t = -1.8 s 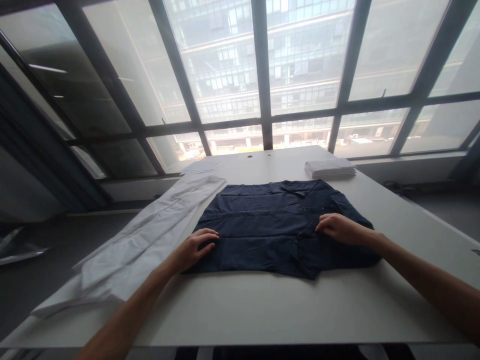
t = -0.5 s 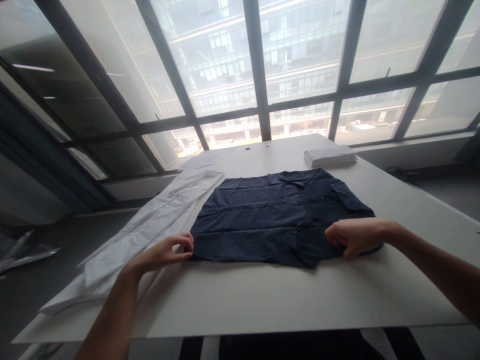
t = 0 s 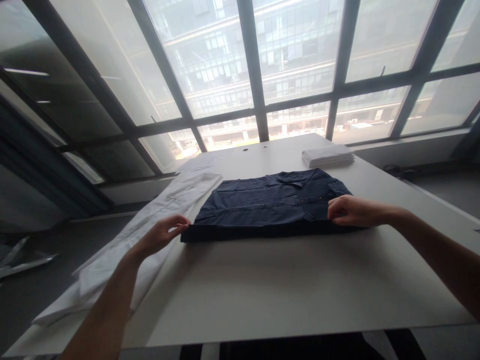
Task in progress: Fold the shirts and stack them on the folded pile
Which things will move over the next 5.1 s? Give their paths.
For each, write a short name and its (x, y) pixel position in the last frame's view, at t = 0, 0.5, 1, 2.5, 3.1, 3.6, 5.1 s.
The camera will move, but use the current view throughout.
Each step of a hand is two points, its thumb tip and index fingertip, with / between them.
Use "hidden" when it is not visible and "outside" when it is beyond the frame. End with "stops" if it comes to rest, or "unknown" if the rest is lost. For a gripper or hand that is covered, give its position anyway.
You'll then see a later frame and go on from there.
left hand: (189, 227)/(189, 227) (208, 209)/(205, 210) (208, 212)/(210, 208) (254, 232)/(260, 218) (254, 236)/(256, 219) (255, 235)/(256, 218) (297, 229)/(297, 208)
right hand: (335, 222)/(335, 224) (323, 199)/(325, 205) (323, 201)/(324, 205) (289, 239)/(279, 223) (340, 186)/(332, 186) (304, 210)/(296, 206) (300, 220)/(288, 208)

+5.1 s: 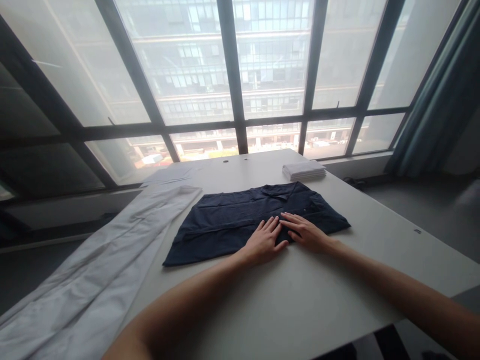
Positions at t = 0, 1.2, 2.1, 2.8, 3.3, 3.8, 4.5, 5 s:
navy blue shirt: (257, 218) (260, 218) (259, 220) (260, 220) (262, 226) stops
left hand: (289, 244)/(286, 222) (239, 248)/(241, 229) (233, 251)/(236, 236) (231, 249)/(237, 244) (235, 258)/(236, 259) (209, 238)/(209, 224) (200, 228)/(198, 218) (209, 200)/(209, 195)
right hand: (290, 235)/(278, 223) (287, 237)/(277, 223) (285, 241)/(276, 225) (296, 225)/(296, 230) (295, 228)/(306, 238) (314, 213)/(308, 204) (312, 206)/(312, 202) (296, 189)/(294, 186)

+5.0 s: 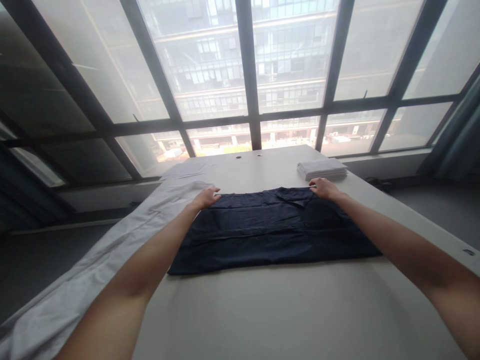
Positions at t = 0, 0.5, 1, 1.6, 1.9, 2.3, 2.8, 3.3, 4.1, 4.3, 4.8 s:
left hand: (220, 196)/(220, 191) (217, 197)/(217, 196) (211, 191)/(210, 191) (207, 223)/(206, 224) (240, 206)/(243, 205) (286, 218)/(281, 203) (241, 214)/(237, 205) (224, 211)/(217, 204) (264, 234)/(263, 219) (258, 227)/(258, 214) (237, 216)/(233, 206)
right hand: (311, 188)/(309, 186) (308, 190)/(304, 189) (315, 184)/(311, 184) (327, 210)/(323, 211) (304, 195)/(299, 195) (277, 206)/(275, 198) (300, 203)/(302, 196) (306, 201)/(309, 193) (310, 205)/(311, 197) (311, 205)/(312, 198) (306, 202)/(307, 195)

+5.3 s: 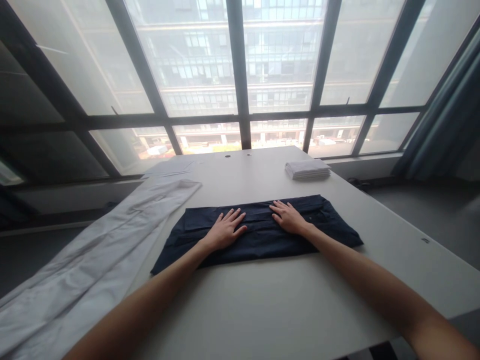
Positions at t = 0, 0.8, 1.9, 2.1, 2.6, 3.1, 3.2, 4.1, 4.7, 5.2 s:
right hand: (273, 215)/(269, 206) (304, 197)/(308, 194) (305, 199)/(308, 195) (306, 199)/(308, 196) (306, 199)/(308, 197) (306, 199)/(308, 197) (306, 199)/(307, 196) (324, 197)/(320, 195) (277, 243)/(265, 229) (276, 245)/(265, 232)

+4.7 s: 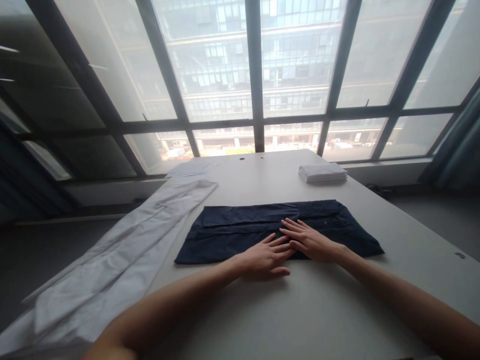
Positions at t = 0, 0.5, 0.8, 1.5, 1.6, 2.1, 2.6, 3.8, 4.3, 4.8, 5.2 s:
navy blue shirt: (274, 230) (273, 232) (274, 231) (269, 232) (268, 232) (267, 233) (269, 232) (249, 232) stops
left hand: (290, 277)/(301, 250) (225, 263)/(233, 240) (216, 263)/(222, 240) (307, 229)/(303, 213) stops

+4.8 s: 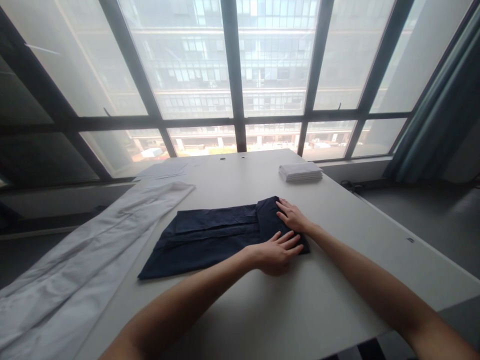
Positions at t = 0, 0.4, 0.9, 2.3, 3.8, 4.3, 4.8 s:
left hand: (287, 266)/(309, 252) (275, 220)/(281, 215) (262, 206)/(265, 200) (268, 260)/(281, 250) (277, 224)/(275, 211) stops
right hand: (278, 212)/(275, 202) (274, 212)/(271, 202) (277, 207)/(275, 200) (302, 249)/(296, 253) (284, 237)/(283, 220) (276, 213)/(270, 204) (274, 219)/(272, 207)

